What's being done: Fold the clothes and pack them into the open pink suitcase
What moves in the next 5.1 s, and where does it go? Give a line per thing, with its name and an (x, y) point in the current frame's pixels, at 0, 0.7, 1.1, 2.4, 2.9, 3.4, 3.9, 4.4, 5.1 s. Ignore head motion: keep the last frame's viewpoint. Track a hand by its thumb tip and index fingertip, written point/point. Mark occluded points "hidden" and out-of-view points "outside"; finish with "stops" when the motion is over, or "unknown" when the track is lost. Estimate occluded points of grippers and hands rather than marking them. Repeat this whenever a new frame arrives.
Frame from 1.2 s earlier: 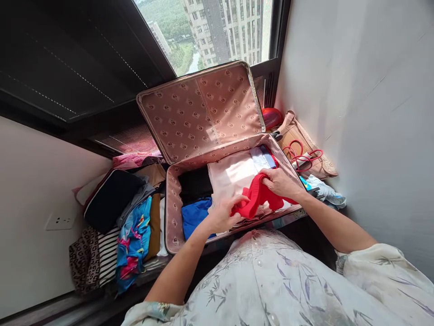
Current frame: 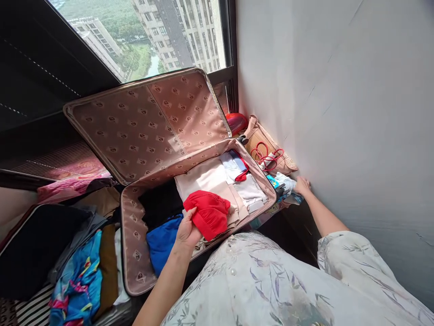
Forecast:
red underwear: (209, 213) (213, 214) (217, 213) (199, 234) (191, 243) (204, 244) (198, 246) (174, 268) (146, 268)
white underwear with blue waistband: (288, 186) (291, 169) (261, 188) (234, 200) (237, 211) (239, 206) (242, 214) (230, 238) (218, 250)
left hand: (200, 209)/(202, 200) (205, 208)/(208, 203) (214, 206)/(212, 200) (191, 237)/(195, 239) (194, 245)/(194, 244) (202, 249)/(200, 248) (198, 251)/(199, 249) (169, 264)/(178, 256) (143, 262)/(153, 240)
right hand: (293, 184)/(295, 179) (299, 147)/(299, 152) (258, 181)/(256, 167) (258, 183)/(248, 179) (252, 203)/(240, 189) (252, 181)/(249, 181) (263, 212)/(265, 207) (252, 234)/(261, 229) (250, 228)/(260, 213)

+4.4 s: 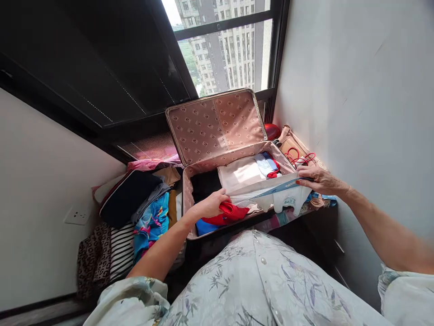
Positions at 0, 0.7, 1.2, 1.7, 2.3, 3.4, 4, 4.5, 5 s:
red underwear: (227, 214) (217, 200) (248, 220) (264, 218) (237, 205) (232, 200) (232, 182) (244, 184) (268, 177)
white underwear with blue waistband: (273, 194) (267, 193) (259, 196) (267, 199) (312, 186) (257, 207) (247, 209) (266, 197) (279, 181)
left hand: (224, 209)/(230, 206) (218, 193)/(220, 186) (253, 213)/(263, 208) (261, 223)/(270, 207) (230, 190)/(235, 189) (231, 197)/(248, 194) (235, 201)/(241, 200) (255, 195)/(258, 192) (278, 186)/(271, 183)
right hand: (295, 183)/(299, 187) (295, 175)/(300, 173) (259, 182)/(256, 199) (265, 192)/(267, 193) (322, 177)/(316, 166) (265, 202)/(261, 191) (271, 190)/(251, 198) (276, 194)/(270, 186) (287, 182)/(284, 172)

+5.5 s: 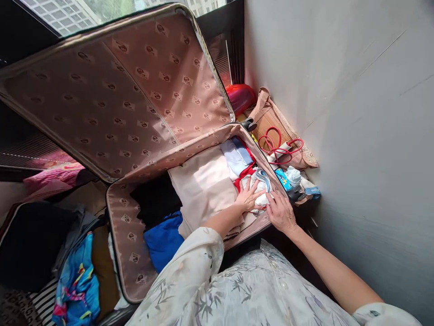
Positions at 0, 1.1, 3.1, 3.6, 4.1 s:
red underwear: (243, 177) (240, 196) stops
white underwear with blue waistband: (258, 188) (255, 198) stops
navy shorts with red-white stripe: (37, 246) (37, 246) outside (78, 233) (164, 213)
left hand: (263, 211)/(267, 190) (161, 280)/(162, 266) outside unknown
right hand: (268, 205)/(266, 193) (247, 189)/(246, 180) (224, 234)/(230, 226) (151, 247)/(168, 226) (172, 208)/(180, 193)

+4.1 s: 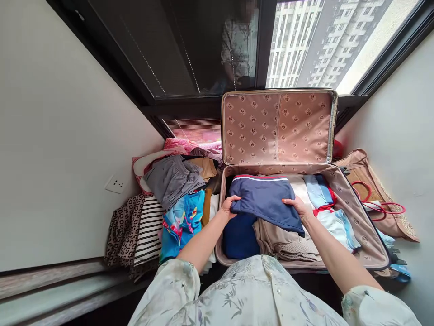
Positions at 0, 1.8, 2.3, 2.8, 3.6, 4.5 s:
navy shorts with red-white stripe: (266, 201) (253, 190) stops
gray shorts: (174, 178) hidden (181, 177) (210, 166) (262, 229) (252, 223)
right hand: (282, 200)/(281, 193) (285, 235)/(288, 226) (277, 243)/(280, 235) (234, 242)/(216, 233) unknown

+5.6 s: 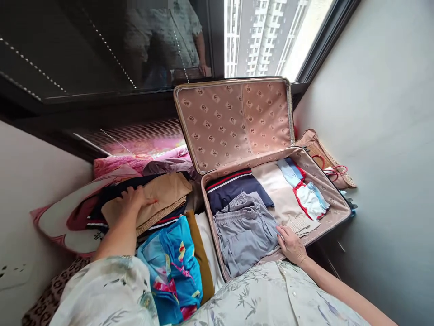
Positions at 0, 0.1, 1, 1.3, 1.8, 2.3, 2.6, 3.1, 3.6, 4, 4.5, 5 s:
light tan shorts: (153, 201) (151, 201) (211, 200) (239, 199) (288, 193) (281, 170) stops
navy shorts with red-white stripe: (112, 195) (112, 195) (112, 195) (112, 195) (112, 195) (112, 195) (112, 195) (151, 198) (150, 189) (150, 180) (250, 199) (301, 202)
right hand: (279, 235)/(273, 228) (280, 235)/(274, 228) (272, 235)/(265, 225) (284, 231)/(257, 215) (299, 200)/(293, 196) (289, 181)/(292, 172) (287, 184)/(286, 177) (294, 201)/(293, 192) (293, 222)/(292, 212) (280, 225)/(279, 214) (281, 206)/(264, 208) (318, 193)/(315, 188)

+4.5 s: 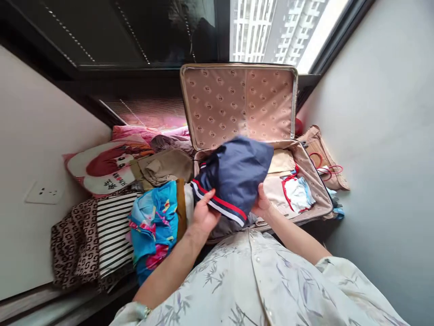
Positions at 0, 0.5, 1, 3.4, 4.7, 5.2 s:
navy shorts with red-white stripe: (234, 179) (285, 193) (282, 190) (289, 194) stops
khaki trousers: (161, 168) (161, 168) (161, 168) (169, 166) (170, 162) (135, 141)
left hand: (214, 191)/(213, 183) (278, 217)/(272, 218) (275, 208)/(276, 187) (161, 174)/(155, 173) (166, 168)/(160, 168) (128, 145)/(127, 142)
right hand: (253, 184)/(241, 185) (302, 186)/(302, 182) (305, 191)/(305, 177) (271, 216)/(271, 214) stops

